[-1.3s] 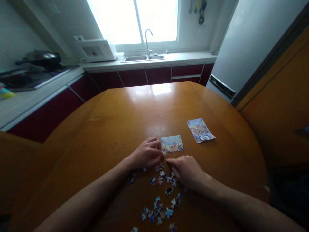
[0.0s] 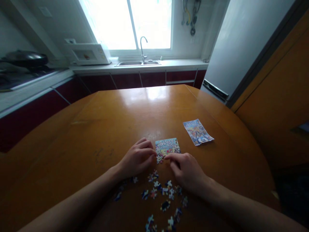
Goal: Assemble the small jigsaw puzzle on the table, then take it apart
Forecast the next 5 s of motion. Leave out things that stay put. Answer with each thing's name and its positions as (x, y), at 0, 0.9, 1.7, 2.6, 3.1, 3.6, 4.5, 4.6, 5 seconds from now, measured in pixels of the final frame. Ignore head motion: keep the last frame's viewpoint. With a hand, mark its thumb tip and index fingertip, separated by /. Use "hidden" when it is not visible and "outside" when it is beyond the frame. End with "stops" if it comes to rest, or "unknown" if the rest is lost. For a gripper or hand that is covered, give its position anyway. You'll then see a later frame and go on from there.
left hand: (155, 155)/(156, 160) (154, 156)/(156, 160) (155, 157)/(155, 164) (153, 154)/(155, 160) (154, 157)/(158, 161) (153, 152)/(155, 156) (153, 149)/(154, 153) stops
right hand: (171, 163)/(163, 161) (170, 168)/(164, 170) (171, 168)/(164, 170) (182, 146)/(175, 145) (184, 146)/(177, 144) (183, 147)/(176, 145) (174, 160)/(165, 160) (174, 160)/(165, 160) (180, 150)/(173, 150)

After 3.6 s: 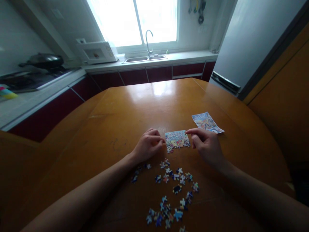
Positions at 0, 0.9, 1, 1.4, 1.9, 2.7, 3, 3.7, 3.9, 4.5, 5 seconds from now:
right hand: (193, 136)/(186, 135) (183, 148)/(175, 148) (183, 148)/(175, 148) (190, 140)/(183, 139) (189, 140)/(182, 140) (188, 143)/(182, 144) (188, 144)/(188, 148) (185, 224)/(186, 225) (180, 208)/(188, 213) (175, 197)/(179, 202) (172, 202)/(175, 205)

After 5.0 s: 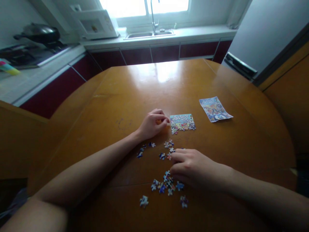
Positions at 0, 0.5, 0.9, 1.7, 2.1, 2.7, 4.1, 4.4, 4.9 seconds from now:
blue multicolored jigsaw piece: (144, 146) (144, 146) (144, 146) (144, 146) (144, 146) (144, 149) (192, 122) stops
left hand: (168, 120)/(170, 124) (161, 110)/(164, 115) (160, 109)/(162, 114) (160, 110)/(163, 115) (159, 109)/(162, 114) (159, 109)/(162, 115) (161, 111)/(163, 116) stops
right hand: (174, 175)/(176, 178) (168, 179)/(173, 181) (173, 158)/(173, 163) (174, 157)/(172, 161) (161, 157)/(161, 158) (145, 152)/(149, 153) (194, 123)/(192, 124) stops

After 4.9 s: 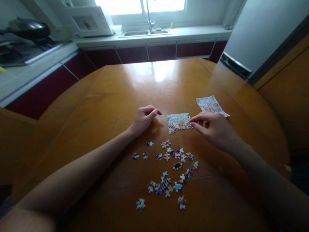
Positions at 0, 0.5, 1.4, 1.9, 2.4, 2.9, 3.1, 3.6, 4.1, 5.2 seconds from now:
blue multicolored jigsaw piece: (190, 122) (189, 123) (187, 128) (179, 140) (179, 142) (183, 137) (185, 135) (187, 138) (192, 133) (195, 130)
right hand: (192, 124)/(190, 125) (192, 125)/(189, 127) (188, 131)/(186, 132) (183, 142)/(179, 146) (183, 143)/(179, 148) (185, 138)/(183, 143) (186, 136)/(185, 140) (189, 139)/(189, 142) (195, 135)/(193, 137) (197, 133)/(195, 134)

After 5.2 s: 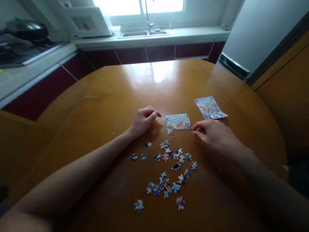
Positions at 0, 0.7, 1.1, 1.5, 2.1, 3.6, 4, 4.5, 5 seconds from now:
pink jigsaw piece: (165, 157) (165, 157) (165, 157) (165, 157) (165, 157) (164, 157) (163, 158) (164, 158) (176, 131)
blue multicolored jigsaw piece: (193, 131) (185, 135) (179, 130) (180, 129) (179, 128) (179, 128) (179, 128) (179, 128) hidden
left hand: (157, 113)/(160, 118) (166, 130)/(172, 133) (165, 128)/(169, 131) (163, 127)/(169, 130) (164, 129)/(170, 132) (165, 124)/(167, 129) (165, 124)/(167, 128) (166, 124)/(167, 129) (166, 129)/(170, 131)
right hand: (195, 133)/(193, 135) (188, 136)/(189, 143) (181, 132)/(184, 139) (181, 131)/(186, 138) (194, 113)/(201, 123) (164, 157)/(166, 159) (166, 161)/(165, 159) (167, 162)/(165, 159) (178, 132)/(175, 133)

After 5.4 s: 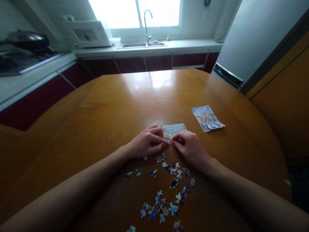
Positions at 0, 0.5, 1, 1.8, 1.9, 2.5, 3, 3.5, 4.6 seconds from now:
right hand: (174, 142)/(173, 144) (173, 141)/(173, 144) (175, 143)/(173, 146) (176, 142)/(174, 144) (175, 143)/(172, 145) (184, 136)/(177, 139) (179, 144)/(172, 148) (178, 144)/(172, 148) (162, 204)/(169, 204)

